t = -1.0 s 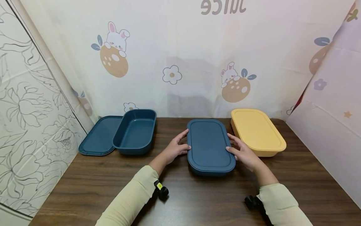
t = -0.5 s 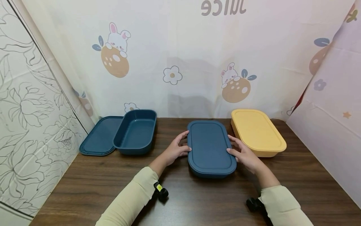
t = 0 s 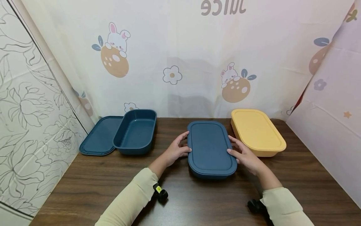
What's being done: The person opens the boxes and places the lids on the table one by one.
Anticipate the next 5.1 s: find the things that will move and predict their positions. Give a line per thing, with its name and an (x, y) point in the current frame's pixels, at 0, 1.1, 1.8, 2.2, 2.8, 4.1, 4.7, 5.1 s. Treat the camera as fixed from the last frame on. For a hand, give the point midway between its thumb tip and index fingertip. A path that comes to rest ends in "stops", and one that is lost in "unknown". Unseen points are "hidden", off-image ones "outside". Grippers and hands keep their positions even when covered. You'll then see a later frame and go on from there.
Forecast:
left hand: (196, 140) (197, 145) (205, 155) (211, 164) (212, 172) (212, 174) (212, 171) (211, 169)
right hand: (235, 142) (238, 151) (238, 162) stops

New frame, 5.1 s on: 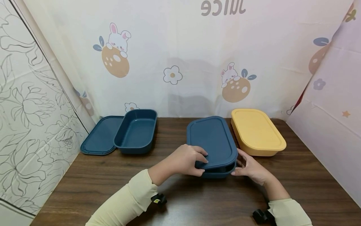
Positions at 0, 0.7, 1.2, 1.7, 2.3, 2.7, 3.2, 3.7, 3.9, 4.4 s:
blue plastic lid: (210, 142) (209, 141) (209, 140) (206, 139) (204, 139) (202, 138) (201, 137) (198, 135) (197, 134) (194, 132)
left hand: (211, 168) (208, 168) (206, 168) (201, 167) (197, 167) (197, 165) (198, 163) (195, 160) (194, 160) (193, 158)

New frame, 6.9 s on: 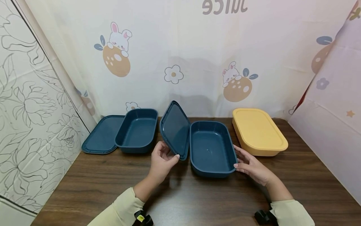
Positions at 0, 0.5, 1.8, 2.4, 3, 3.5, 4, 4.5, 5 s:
blue plastic lid: (175, 130) (175, 132) (173, 137) stops
left hand: (180, 152) (179, 152) (175, 151) (175, 154) (174, 156) (172, 157) (169, 155) (169, 156) (176, 157)

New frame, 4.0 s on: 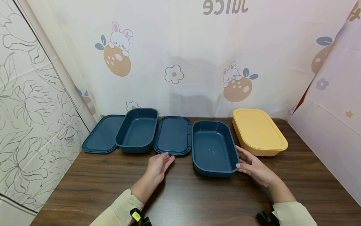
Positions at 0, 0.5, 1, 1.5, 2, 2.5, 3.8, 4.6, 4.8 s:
blue plastic box: (214, 148) (214, 148) (214, 148) (214, 148) (214, 148) (214, 148) (212, 146) (212, 141) (212, 140)
left hand: (169, 155) (169, 156) (176, 157) (181, 158) (183, 161) (188, 161) (201, 154) (201, 149) (201, 148)

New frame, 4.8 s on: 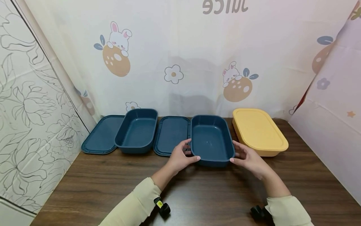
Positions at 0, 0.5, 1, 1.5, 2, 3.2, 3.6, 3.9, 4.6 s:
blue plastic box: (212, 140) (211, 137) (209, 135) (209, 134) (208, 132) stops
left hand: (201, 148) (201, 145) (200, 142) (199, 140) (199, 139) (199, 137) (197, 139) (196, 141) (198, 148)
right hand: (238, 150) (236, 147) (235, 144) (233, 142) (233, 140) (233, 138) (235, 138) (235, 140) (239, 147)

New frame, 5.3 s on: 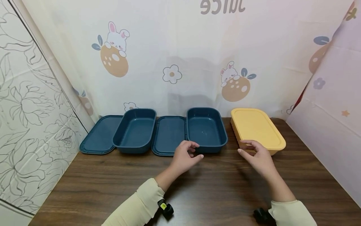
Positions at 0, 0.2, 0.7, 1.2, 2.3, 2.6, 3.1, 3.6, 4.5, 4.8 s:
left hand: (207, 152) (210, 153) (219, 158) (225, 161) (241, 162) (246, 162) (251, 158) (253, 149) (252, 141) (252, 141)
right hand: (246, 146) (249, 145) (258, 145) (266, 146) (284, 147) (289, 146) (291, 146) (289, 142) (287, 139) (287, 139)

